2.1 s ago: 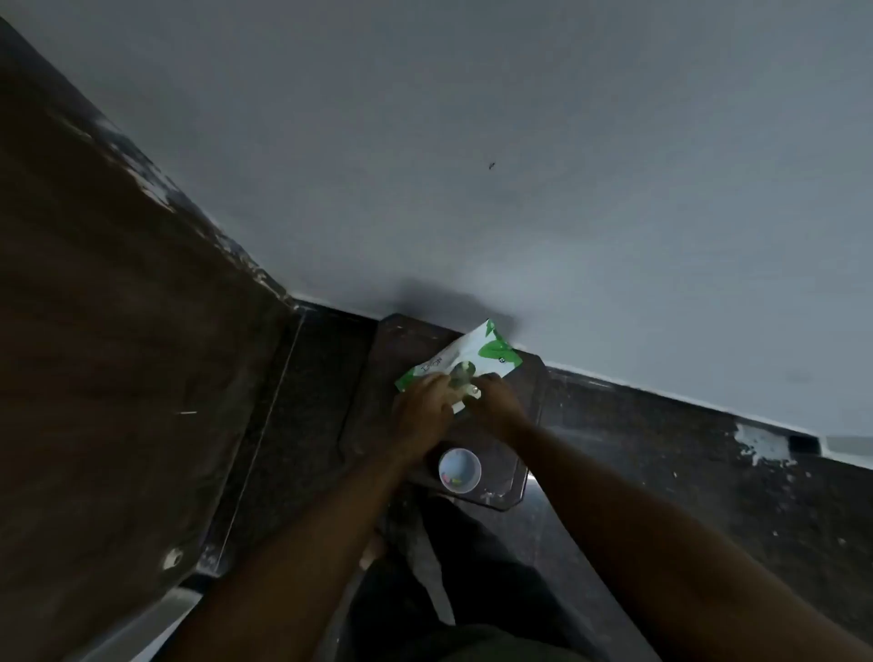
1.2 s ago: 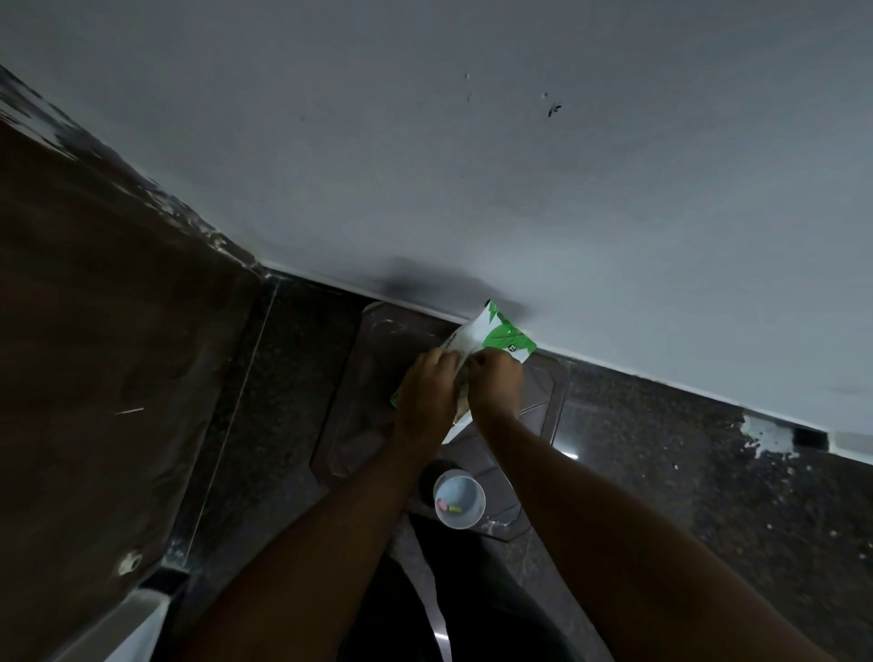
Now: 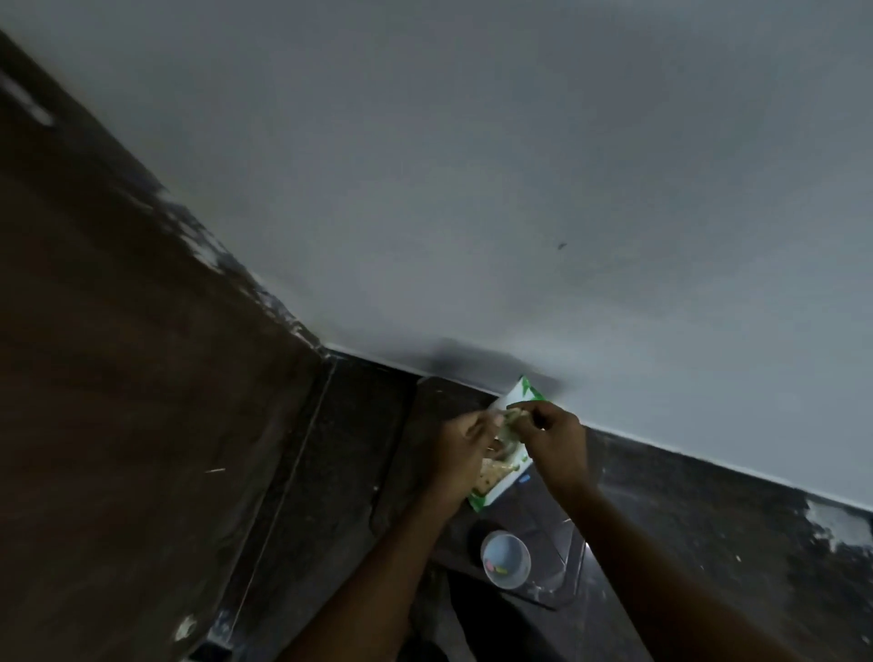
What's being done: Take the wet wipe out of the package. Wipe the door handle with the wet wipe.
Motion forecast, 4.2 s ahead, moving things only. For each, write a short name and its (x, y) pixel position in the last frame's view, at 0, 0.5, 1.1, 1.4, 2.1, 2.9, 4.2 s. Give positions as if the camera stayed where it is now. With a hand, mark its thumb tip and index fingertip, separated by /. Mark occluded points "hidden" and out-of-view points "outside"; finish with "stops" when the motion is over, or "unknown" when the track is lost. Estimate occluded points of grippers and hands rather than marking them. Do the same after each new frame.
pale green wet wipe: (511, 419) (389, 445) outside outside hidden hidden outside
left hand: (496, 417)/(504, 419) (367, 462)/(373, 462) outside outside unknown
right hand: (518, 420)/(508, 414) (395, 430)/(384, 434) outside outside unknown

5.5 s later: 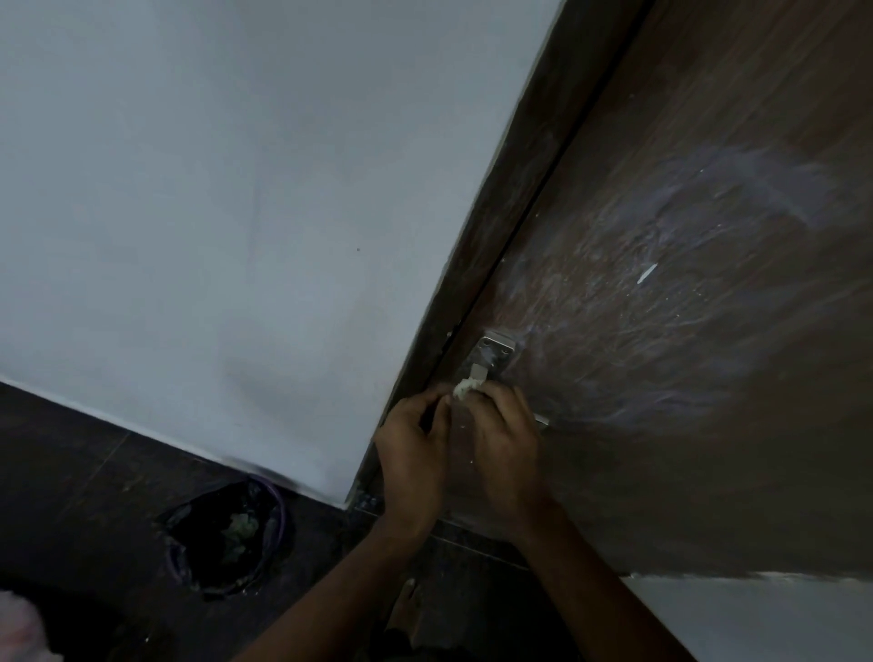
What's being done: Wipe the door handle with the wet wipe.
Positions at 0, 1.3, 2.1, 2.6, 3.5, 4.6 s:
pale green wet wipe: (464, 389) (495, 408) (542, 428) (485, 394) (540, 433) (481, 396)
left hand: (447, 402)/(450, 385) (460, 406)/(460, 392) (500, 419)/(501, 406) (492, 412)/(494, 400) (521, 437)/(524, 420) (473, 415)/(468, 380)
right hand: (473, 408)/(467, 392) (498, 419)/(502, 410) (545, 445)/(550, 435) (492, 390)/(485, 413) (532, 435)/(522, 417) (491, 391)/(484, 384)

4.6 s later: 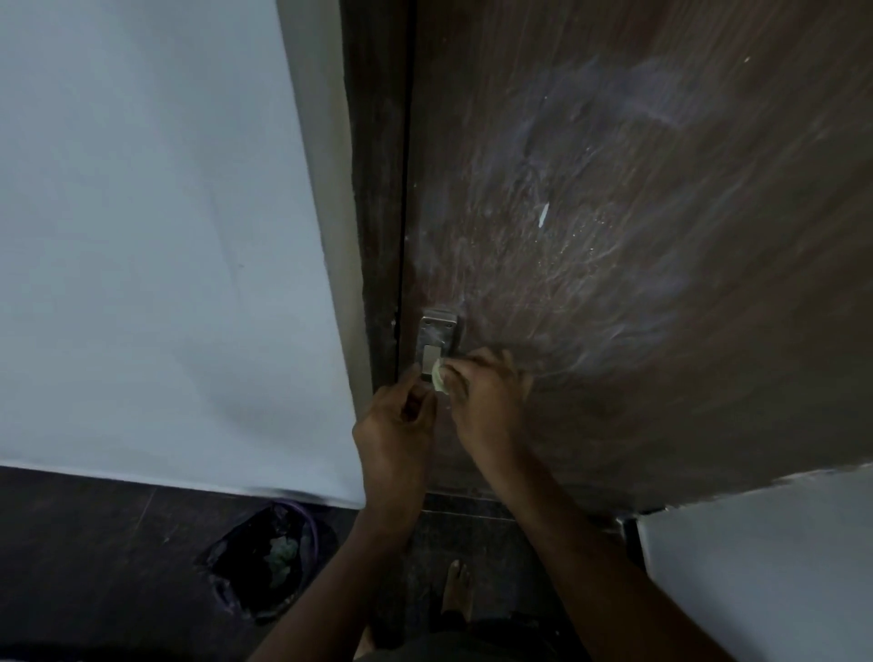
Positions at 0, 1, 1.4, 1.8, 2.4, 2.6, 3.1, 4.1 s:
pale green wet wipe: (439, 375) (427, 353) (434, 361) (432, 360) (464, 419) (414, 381) (447, 371) (432, 399)
left hand: (433, 396)/(420, 363) (406, 402)/(412, 361) (400, 410)/(410, 363) (409, 409)/(415, 371) (402, 404)/(411, 372) (410, 398)/(413, 372) (410, 396)/(412, 362) (424, 386)/(421, 359)
right hand: (446, 368)/(440, 363) (423, 380)/(425, 368) (453, 350)/(448, 372) (436, 363)/(435, 370) (462, 424)/(455, 417) (421, 389)/(411, 375) (435, 392)/(429, 383) (434, 398)/(422, 378)

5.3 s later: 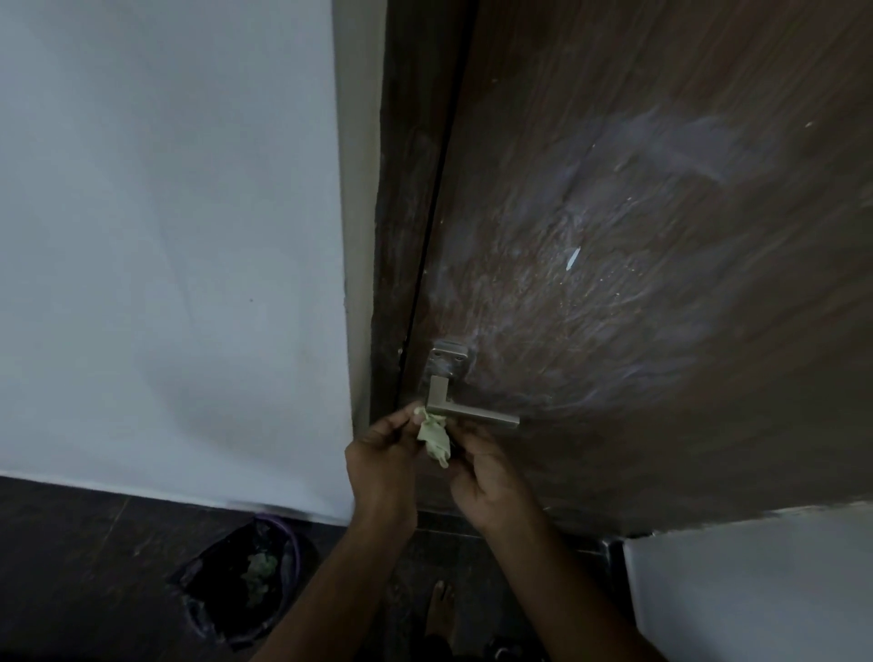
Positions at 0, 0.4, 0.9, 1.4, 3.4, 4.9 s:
pale green wet wipe: (434, 435) (483, 443) (509, 443) (506, 443) (442, 354) (436, 350)
left hand: (421, 424)/(421, 408) (475, 442)/(474, 424) (503, 450)/(502, 431) (494, 443)/(493, 428) (414, 375)/(407, 350) (407, 378)/(397, 350)
right hand: (442, 420)/(433, 410) (497, 434)/(491, 422) (526, 438)/(520, 421) (514, 434)/(519, 414) (455, 365)/(441, 355) (459, 357)/(455, 340)

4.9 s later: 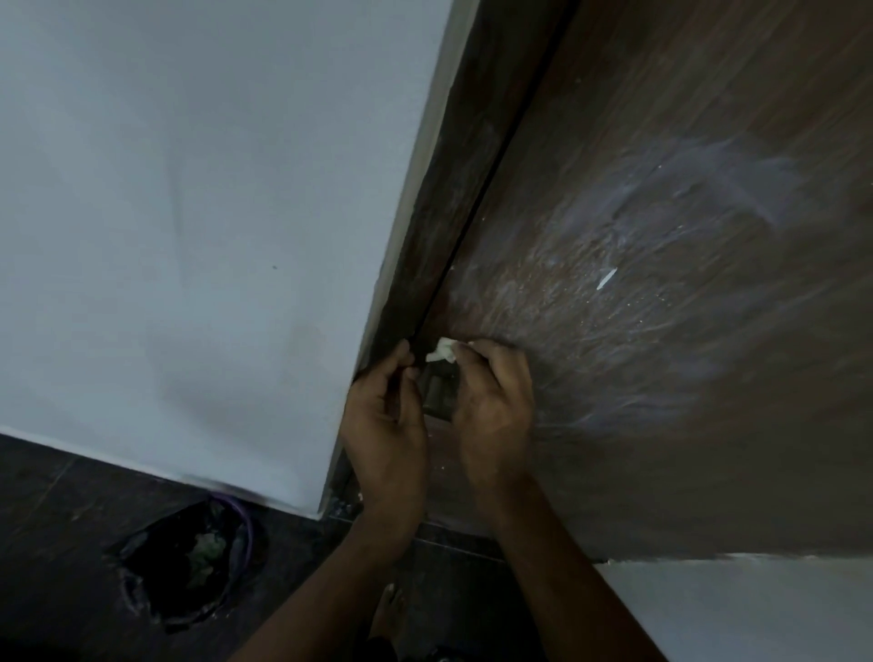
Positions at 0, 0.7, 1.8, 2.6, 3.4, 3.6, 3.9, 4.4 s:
pale green wet wipe: (443, 351) (467, 372) (430, 362) (416, 398) (419, 400) (448, 401) (461, 392) (455, 393)
left hand: (410, 375)/(405, 345) (431, 386)/(429, 358) (422, 383)/(423, 361) (409, 408)/(410, 396) (412, 414)/(423, 404) (414, 409)/(427, 400) (409, 391)/(415, 384) (422, 395)/(432, 370)
right hand: (467, 361)/(464, 344) (475, 377)/(481, 360) (482, 386)/(473, 366) (435, 473)/(431, 459) (435, 414)/(435, 413) (454, 399)/(431, 397) (483, 392)/(460, 389) (452, 389)/(461, 398)

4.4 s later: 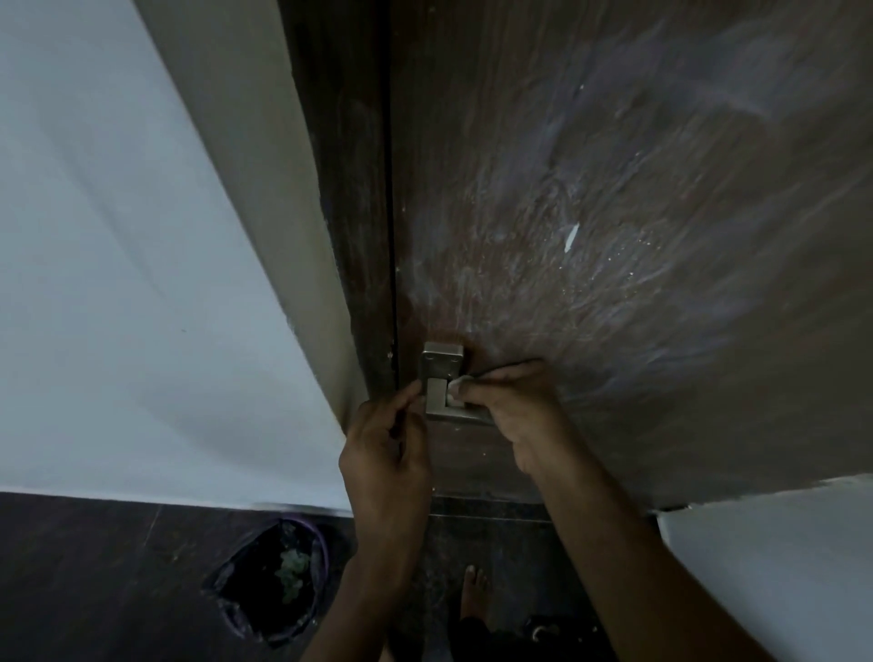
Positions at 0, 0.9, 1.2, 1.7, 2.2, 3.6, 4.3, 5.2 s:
pale green wet wipe: (456, 392) (447, 374) (443, 382) (507, 398) (485, 403) (473, 392) (451, 372) (402, 384)
left hand: (413, 406)/(419, 377) (403, 421)/(411, 388) (399, 436)/(411, 406) (433, 444)/(427, 430) (472, 433)/(481, 427) (417, 395)/(420, 373) (413, 395)/(414, 358) (420, 408)/(400, 356)
right hand: (451, 388)/(463, 395) (440, 369)/(437, 383) (441, 371)/(442, 377) (514, 390)/(515, 388) (474, 439)/(460, 433) (475, 397)/(478, 382) (467, 372)/(472, 355) (395, 377)/(388, 356)

